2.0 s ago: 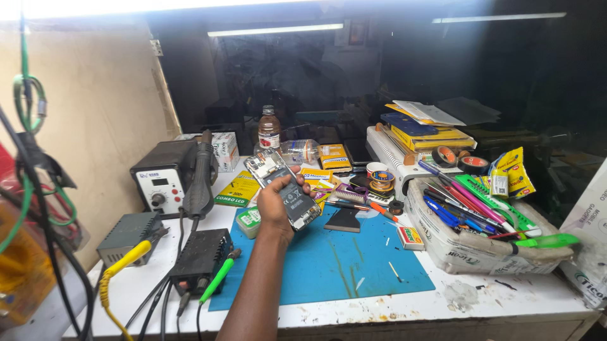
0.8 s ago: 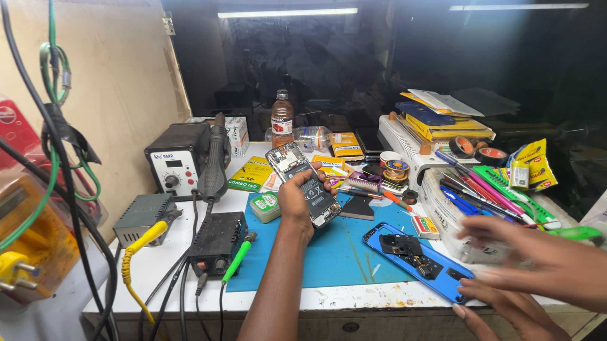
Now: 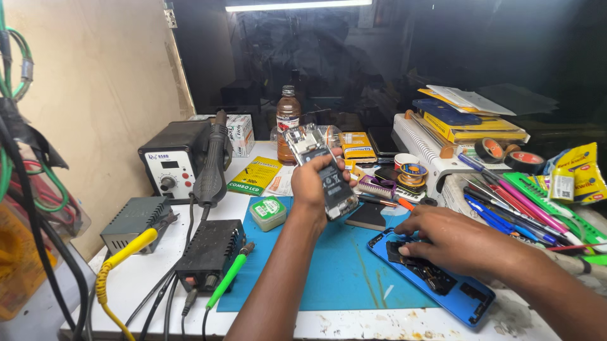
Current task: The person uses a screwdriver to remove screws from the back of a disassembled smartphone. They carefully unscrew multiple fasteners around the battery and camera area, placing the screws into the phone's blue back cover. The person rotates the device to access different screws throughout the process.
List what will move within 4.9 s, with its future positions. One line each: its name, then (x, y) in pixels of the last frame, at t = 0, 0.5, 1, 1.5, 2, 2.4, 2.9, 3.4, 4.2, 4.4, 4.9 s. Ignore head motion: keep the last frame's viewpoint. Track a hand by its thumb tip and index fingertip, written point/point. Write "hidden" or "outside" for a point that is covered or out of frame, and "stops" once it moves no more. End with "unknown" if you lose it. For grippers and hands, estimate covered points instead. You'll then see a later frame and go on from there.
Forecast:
opened smartphone with exposed battery: (322, 171) (317, 170) (334, 174) (359, 184) (366, 185) (375, 191) (376, 192) (375, 193) (368, 190) stops
black camera and motherboard cover plate: (403, 252) (412, 242) (381, 140) (401, 140) (405, 142) (393, 149) (391, 148) (387, 149) (389, 155) (388, 156) (385, 163)
left hand: (329, 157)/(340, 149) (322, 156)/(332, 148) (335, 163)/(353, 154) (363, 176)/(378, 170) (371, 180)/(388, 173) (383, 185)/(387, 182) (384, 185)/(392, 188) (384, 186)/(390, 188) (377, 186)/(385, 192) (376, 186)/(382, 191) (372, 184)/(378, 193)
right hand: (400, 253)/(399, 233) (402, 241)/(407, 224) (383, 136)/(377, 126) (395, 142)/(392, 126) (392, 145)/(395, 131) (379, 154)/(385, 134) (377, 155)/(384, 131) (377, 155)/(377, 137) (376, 166)/(374, 152) (377, 168)/(375, 154) (377, 169)/(370, 157)

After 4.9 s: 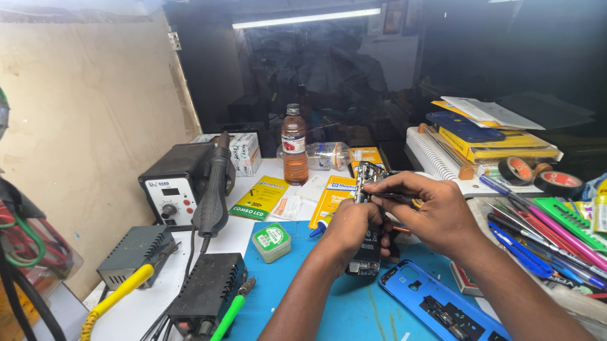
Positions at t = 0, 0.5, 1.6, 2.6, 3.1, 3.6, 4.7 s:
black camera and motherboard cover plate: (392, 195) (392, 195) (389, 202) (386, 202) (390, 188) (399, 173) (389, 178)
left hand: (378, 217)/(386, 226) (380, 217)/(386, 225) (366, 206)/(367, 220) (373, 208)/(379, 223) (375, 218)/(384, 226) (362, 175)/(399, 200) (366, 177)/(406, 208)
right hand: (382, 203)/(375, 189) (381, 203)/(374, 189) (382, 208)/(373, 190) (378, 208)/(368, 190) (379, 194)/(374, 182) (399, 172)/(392, 164) (395, 179)/(414, 162)

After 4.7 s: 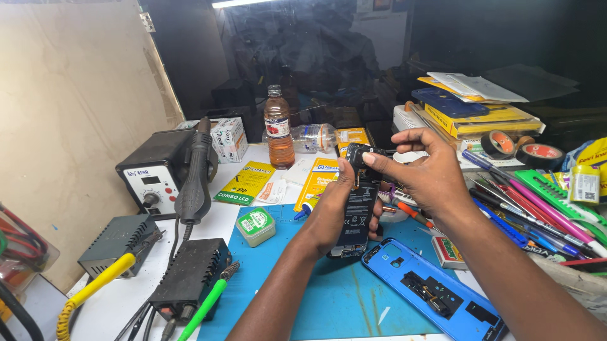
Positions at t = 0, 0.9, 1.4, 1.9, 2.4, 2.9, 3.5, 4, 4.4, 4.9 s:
opened smartphone with exposed battery: (357, 203) (358, 203) (355, 201) (350, 199) (354, 201) (355, 197) (345, 200) (341, 200) (333, 194) (320, 196)
black camera and motherboard cover plate: (368, 159) (360, 159) (355, 156) (348, 153) (355, 156) (352, 151) (343, 157) (338, 157) (324, 152) (308, 157)
left hand: (341, 158)/(384, 188) (349, 156)/(391, 189) (348, 158)/(385, 186) (339, 158)/(374, 182) (349, 160)/(390, 184) (347, 157)/(391, 177) (336, 161)/(375, 183) (333, 162)/(373, 182) (317, 158)/(360, 171) (303, 162)/(345, 173)
right hand: (372, 159)/(393, 141) (375, 155)/(365, 155) (372, 160)/(365, 143) (368, 167)/(363, 135) (382, 147)/(369, 150) (485, 112)/(492, 97) (568, 150)/(568, 135) (576, 177)/(572, 161) (563, 218)/(562, 199) outside

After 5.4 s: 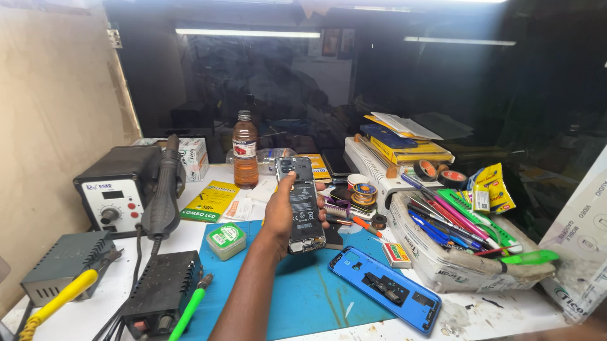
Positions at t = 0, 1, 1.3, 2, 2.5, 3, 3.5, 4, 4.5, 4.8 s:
opened smartphone with exposed battery: (302, 204) (272, 198) (275, 199) (280, 200) (279, 201) (296, 208) (302, 213) stops
black camera and motherboard cover plate: (294, 169) (253, 168) (256, 169) (261, 170) (260, 172) (283, 175) (290, 179) (295, 177) stops
orange screwdriver: (364, 224) (353, 219) (353, 221) (372, 264) (372, 270) (323, 158) (322, 175) (323, 178) stops
left hand: (291, 172)/(323, 186) (254, 173)/(284, 176) (255, 174)/(288, 176) (260, 173)/(291, 177) (260, 174)/(291, 178) (278, 178)/(314, 186) (286, 182)/(318, 191) (291, 183)/(316, 196) stops
right hand: (517, 248)/(514, 231) (370, 222)/(368, 220) (369, 221)/(366, 217) (372, 288)/(364, 265) (369, 287)/(371, 278) (317, 162)/(325, 166) (305, 182)/(310, 184) (308, 186)/(311, 187) stops

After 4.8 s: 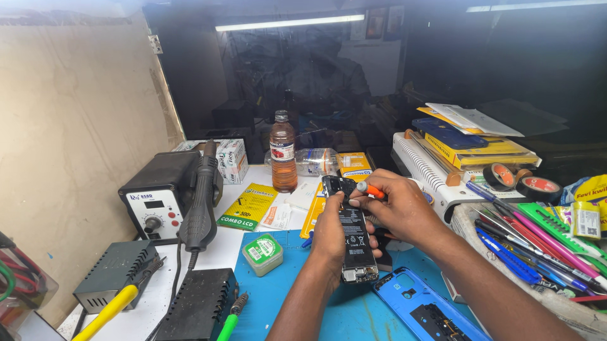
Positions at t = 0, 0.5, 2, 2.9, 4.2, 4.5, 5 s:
black camera and motherboard cover plate: (340, 188) (342, 193) (337, 193) (345, 194) (350, 195) stops
orange screwdriver: (374, 191) (384, 156) (400, 162) (389, 168) (384, 170) stops
left hand: (338, 195)/(365, 211) (334, 196)/(377, 207) (329, 195)/(370, 205) (336, 195)/(376, 208) (340, 198)/(382, 211) stops
right hand: (358, 200)/(357, 199) (382, 160)/(369, 153) (388, 163)/(418, 147) (378, 172)/(403, 153) (379, 167)/(398, 155) stops

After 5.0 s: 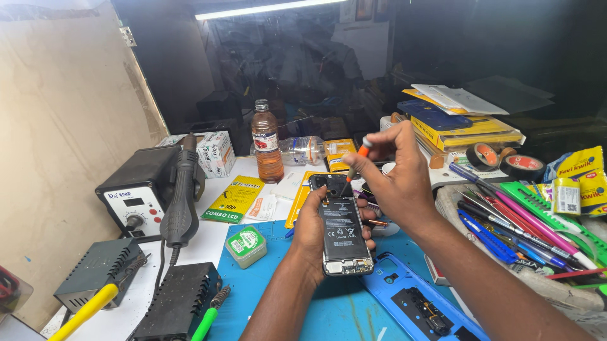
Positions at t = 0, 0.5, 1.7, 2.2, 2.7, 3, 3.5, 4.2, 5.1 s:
opened smartphone with exposed battery: (341, 225) (340, 226) (318, 211) (317, 210) (314, 209) stops
black camera and motherboard cover plate: (332, 187) (330, 187) (306, 172) hidden hidden hidden hidden hidden hidden
orange screwdriver: (358, 158) (354, 161) (340, 193) stops
left hand: (321, 188)/(364, 201) (322, 188)/(362, 201) (293, 172)/(334, 183) (299, 171)/(327, 173) (297, 170)/(325, 174) (298, 169)/(325, 176) (300, 171)/(323, 178) (299, 171)/(321, 180) (300, 170)/(317, 181)
right hand: (352, 155)/(372, 142) (354, 155)/(370, 140) (321, 201)/(308, 185) (322, 202)/(318, 198) (320, 202)/(312, 186) stops

